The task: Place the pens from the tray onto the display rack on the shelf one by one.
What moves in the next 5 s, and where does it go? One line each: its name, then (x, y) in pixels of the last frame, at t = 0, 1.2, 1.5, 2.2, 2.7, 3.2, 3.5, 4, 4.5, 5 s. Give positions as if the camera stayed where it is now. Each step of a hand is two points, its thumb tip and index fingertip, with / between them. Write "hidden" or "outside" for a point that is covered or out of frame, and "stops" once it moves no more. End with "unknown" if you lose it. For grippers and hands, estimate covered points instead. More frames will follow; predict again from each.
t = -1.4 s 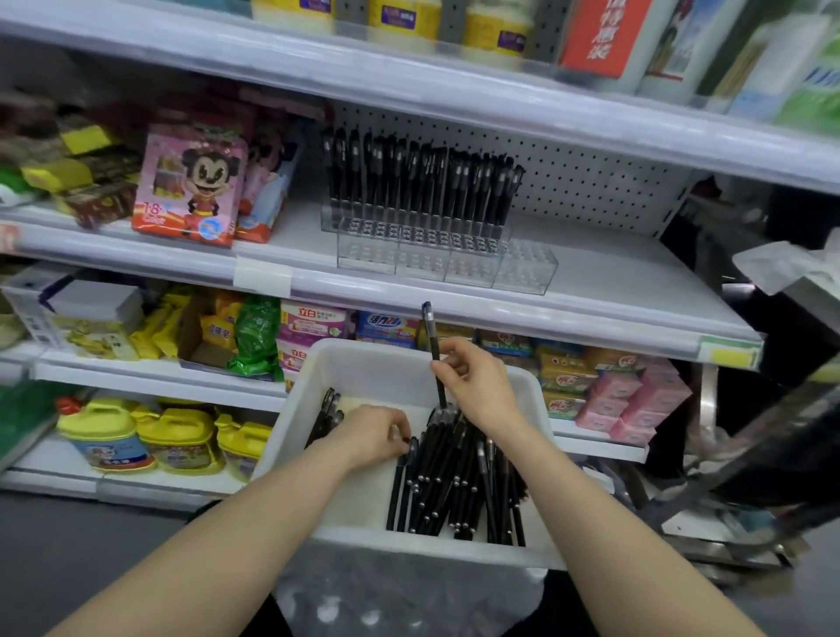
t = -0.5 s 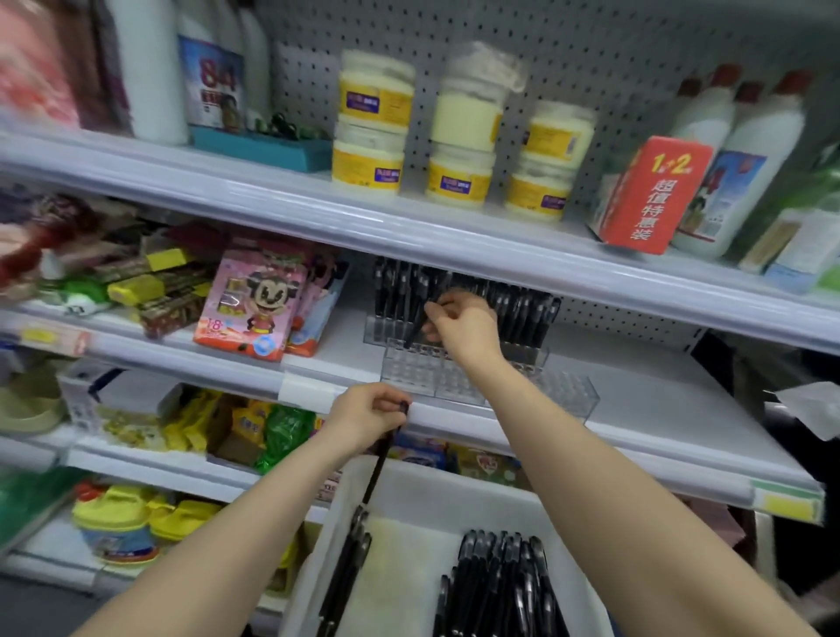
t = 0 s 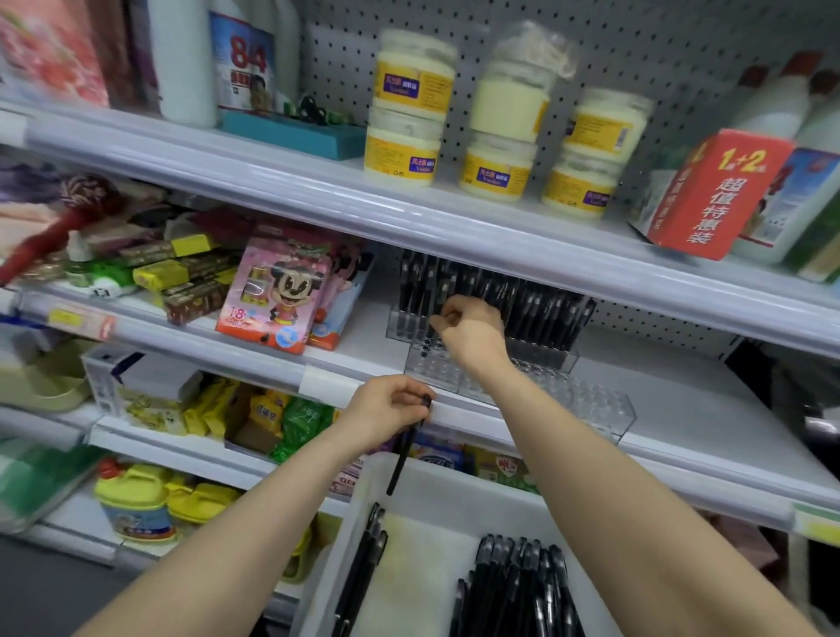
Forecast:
black gel pen: (406, 448) (486, 336) (485, 320) (465, 313) (460, 315) (448, 314) (444, 320) stops
black gel pen: (458, 611) (458, 611) (458, 611) (434, 622) (418, 582) (403, 544) (424, 491) (436, 366) (463, 355) (479, 314)
left hand: (427, 410)/(434, 395) (455, 394)/(456, 383) (467, 518)/(470, 508) (445, 559)/(464, 552) (409, 533)/(416, 522) (433, 497)/(436, 485) (442, 461)/(449, 443) (432, 332)/(435, 313) (449, 326)/(449, 307) (425, 375)/(438, 356)
right hand: (434, 319)/(438, 322) (484, 342)/(488, 336) (486, 323)/(489, 312) (467, 312)/(465, 310) (460, 317)/(462, 318) (449, 315)/(450, 311) (440, 339)/(444, 338) (470, 329)/(459, 329) (465, 356)/(466, 353) (482, 306)/(487, 303)

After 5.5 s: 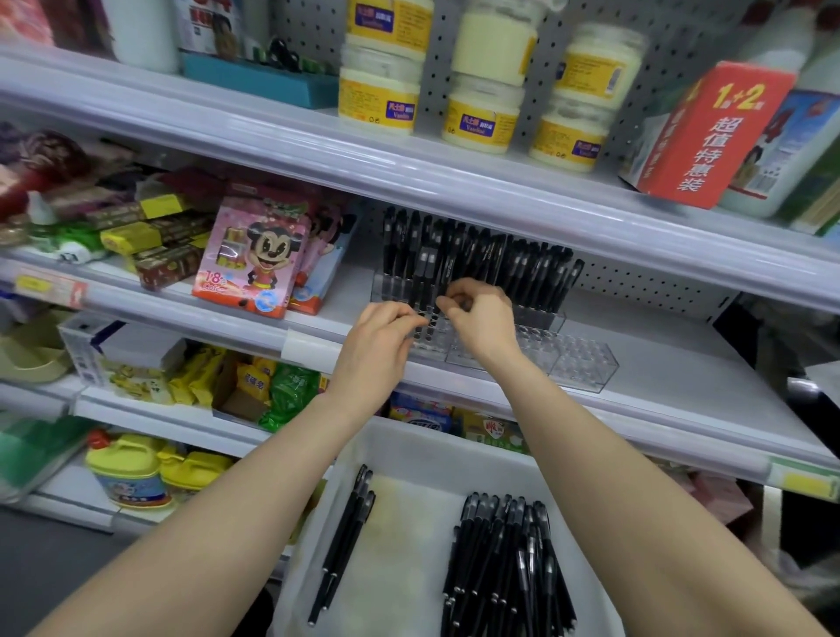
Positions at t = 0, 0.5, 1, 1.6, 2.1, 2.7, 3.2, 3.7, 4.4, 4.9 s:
bunch of black pens: (504, 565) (504, 565) (504, 565) (427, 563) (413, 567) (402, 567) stops
black gel pen: hidden hidden hidden hidden (413, 492) (453, 422) (501, 314) (478, 276) (455, 280) (454, 283)
black gel pen: hidden hidden hidden hidden hidden hidden hidden hidden (424, 399) (447, 349)
left hand: (405, 340)/(421, 318) (405, 350)/(421, 319) (457, 509)/(458, 485) (421, 501)/(415, 491) (411, 489)/(403, 489) (456, 410)/(453, 400) (413, 493)/(407, 490) (399, 508)/(394, 496) (435, 386)/(433, 372) (452, 338)/(456, 327)
right hand: (440, 296)/(443, 295) (474, 311)/(470, 299) (517, 493)/(525, 490) (445, 493)/(458, 488) (468, 484)/(459, 464) (467, 392)/(470, 402) (532, 293)/(537, 290) (503, 254)/(506, 251) (459, 274)/(466, 258) (452, 322)/(455, 335)

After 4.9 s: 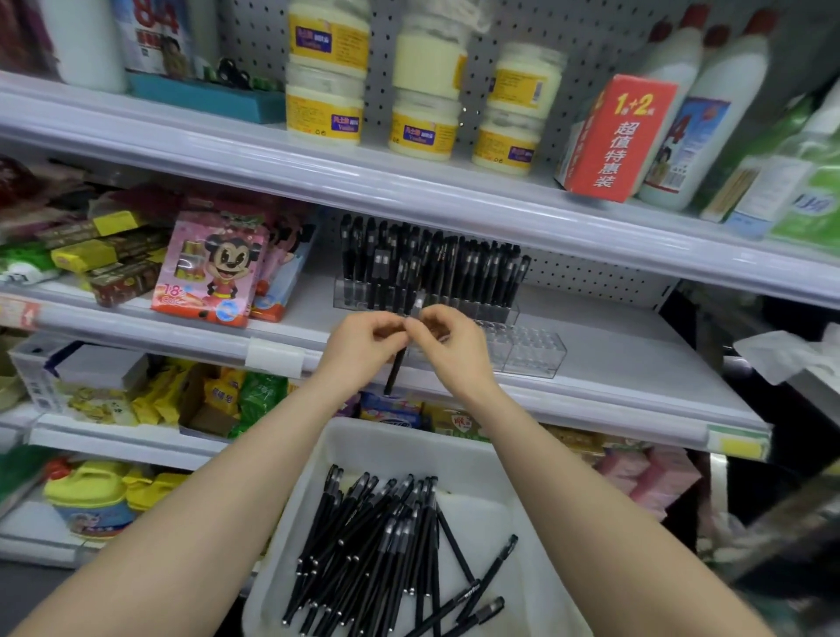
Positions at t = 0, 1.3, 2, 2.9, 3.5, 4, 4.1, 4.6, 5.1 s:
black gel pen: (404, 344) (428, 281) (421, 289) stops
black gel pen: hidden hidden hidden (455, 347) (460, 282) (440, 286) stops
black gel pen: hidden hidden hidden hidden (388, 499) (381, 463) (385, 449) (421, 341) (464, 330)
left hand: (409, 334)/(413, 324) (396, 501)/(393, 492) (390, 515)/(380, 507) (419, 431)/(420, 421) (390, 500)/(395, 488) (406, 435)/(411, 418) (408, 419)/(412, 399) (418, 309)/(414, 291) (416, 401)/(422, 391)
right hand: (408, 318)/(412, 331) (428, 286)/(429, 278) (444, 341)/(436, 328) (459, 318)/(462, 323) (469, 260)/(472, 264) (440, 281)/(446, 280) (439, 282)/(447, 286) (428, 341)/(422, 336) (460, 329)/(459, 327)

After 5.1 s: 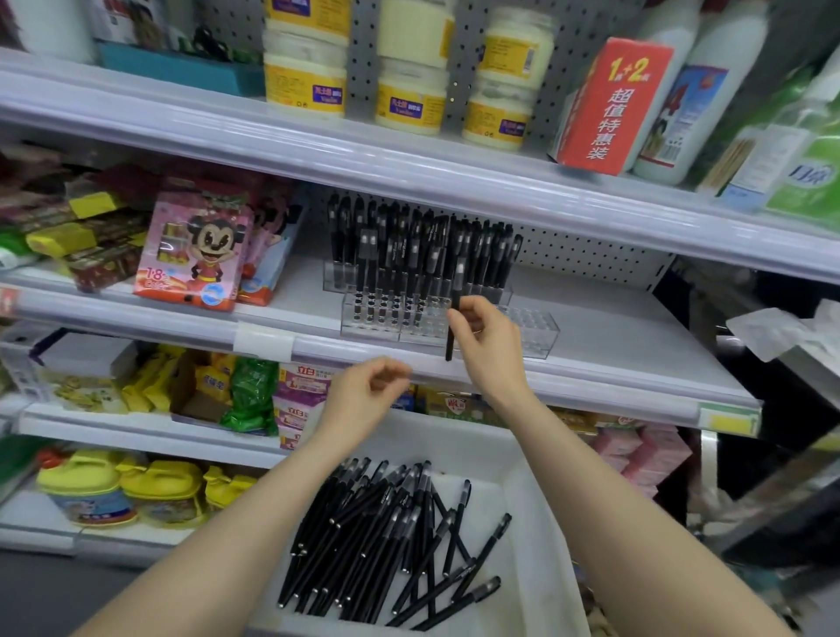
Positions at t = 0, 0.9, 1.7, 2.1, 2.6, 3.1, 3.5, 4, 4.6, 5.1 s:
black gel pen: (454, 310) (450, 272) (445, 273) (445, 273) (445, 273) hidden hidden hidden hidden hidden
black gel pen: hidden (384, 483) (410, 320) (426, 324) (479, 277) (466, 267) (462, 274) (460, 274) (447, 265) hidden
black gel pen: hidden hidden hidden hidden hidden hidden (379, 476) (376, 465) (410, 364) (440, 316)
left hand: (407, 383)/(413, 373) (389, 472)/(386, 470) (407, 298)/(409, 288) (417, 310)/(418, 298) (389, 476)/(384, 480) (379, 476)/(377, 467) (376, 476)/(371, 475) (397, 443)/(396, 437) (418, 331)/(417, 314) (422, 303)/(424, 287)
right hand: (450, 309)/(450, 308) (443, 281)/(446, 287) (428, 311)/(423, 306) (426, 330)/(426, 328) (478, 274)/(480, 272) (466, 263)/(468, 264) (455, 286)/(458, 289) (454, 284)/(459, 289) (456, 294)/(454, 285) (436, 324)/(436, 323)

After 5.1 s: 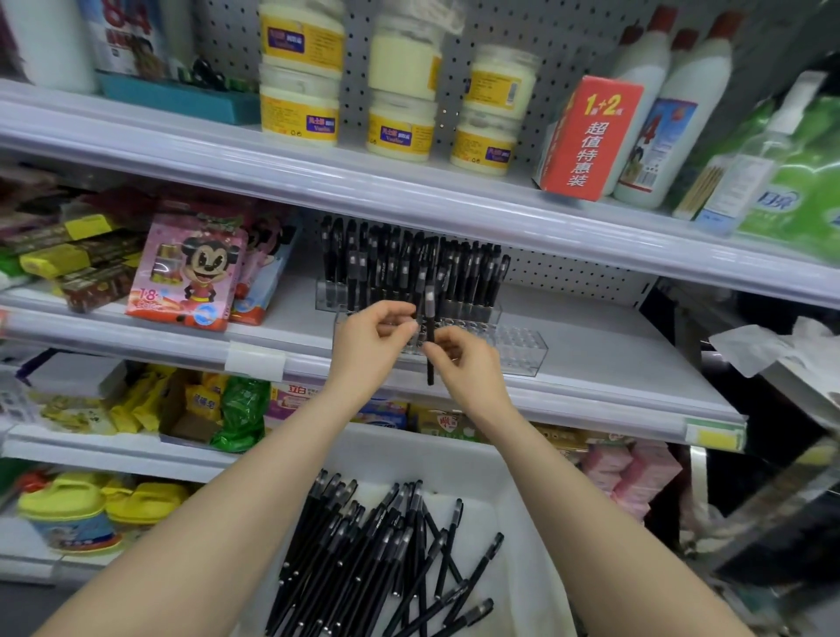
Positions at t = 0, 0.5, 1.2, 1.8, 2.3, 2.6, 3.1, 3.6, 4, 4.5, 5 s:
black gel pen: (429, 335) (473, 289) (455, 295) (457, 296) (457, 296) hidden hidden hidden hidden hidden hidden
black gel pen: hidden hidden (384, 505) (414, 378) (444, 348) (488, 313) (486, 289) (470, 302) (459, 297) hidden hidden
black gel pen: hidden hidden hidden hidden hidden hidden (386, 501) (383, 478) (410, 400) (441, 324) (502, 297)
left hand: (413, 322)/(414, 307) (406, 495)/(403, 489) (386, 495)/(386, 490) (417, 319)/(420, 310) (410, 366)/(411, 347) (408, 497)/(406, 490) (377, 496)/(375, 493) (394, 461)/(398, 466) (410, 370)/(415, 363) (432, 300)/(436, 290) (424, 494)/(419, 479)
right hand: (426, 343)/(426, 341) (476, 284)/(477, 281) (453, 314)/(456, 315) (425, 349)/(420, 347) (441, 345)/(438, 344) (489, 301)/(491, 294) (490, 279)/(491, 277) (467, 309)/(469, 308) (469, 315)/(474, 303) (439, 333)/(439, 332) (496, 307)/(497, 308)

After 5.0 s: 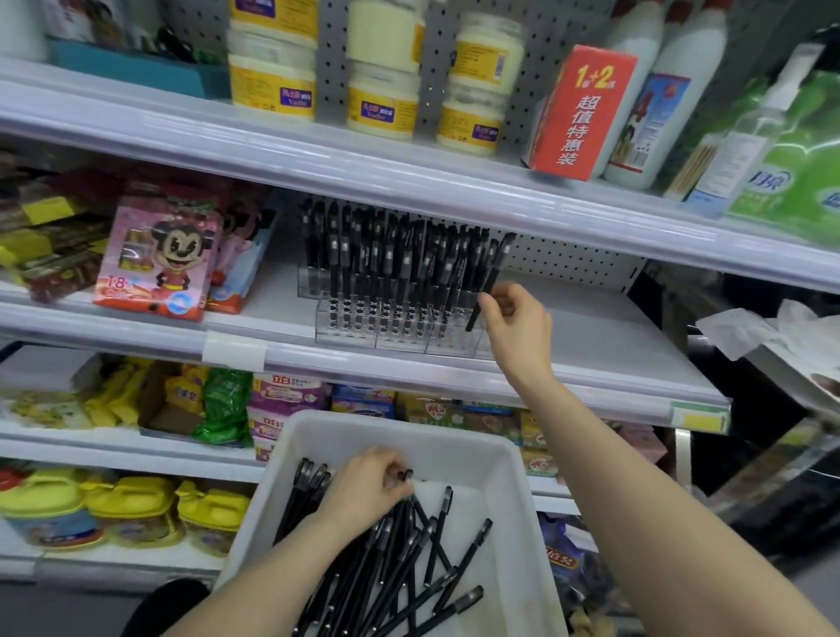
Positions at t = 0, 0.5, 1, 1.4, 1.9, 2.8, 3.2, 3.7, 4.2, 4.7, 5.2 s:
black gel pen: (490, 282) (478, 281) (464, 288) (462, 287) hidden hidden hidden hidden hidden hidden hidden
black gel pen: hidden hidden (391, 492) (393, 430) (417, 326) (495, 284) (483, 277) (480, 289) stops
black gel pen: hidden hidden hidden hidden hidden hidden (361, 488) (385, 452) (434, 328) (448, 342) (508, 284)
left hand: (413, 483)/(407, 468) (398, 495)/(393, 474) (395, 493)/(393, 471) (398, 414)/(396, 403) (415, 307)/(413, 298) (367, 492)/(367, 478) (370, 480)/(367, 468) (402, 418)/(396, 409) (434, 300)/(431, 290) (434, 327)/(436, 319) (395, 484)/(396, 476)
right hand: (484, 292)/(485, 293) (472, 291)/(473, 292) (461, 303)/(465, 304) (469, 311)/(473, 297) (421, 338)/(422, 335) (499, 284)/(497, 281) (483, 275)/(485, 274) (478, 303)/(480, 306) (449, 324)/(443, 319) (447, 340)/(447, 339) (511, 281)/(511, 281)

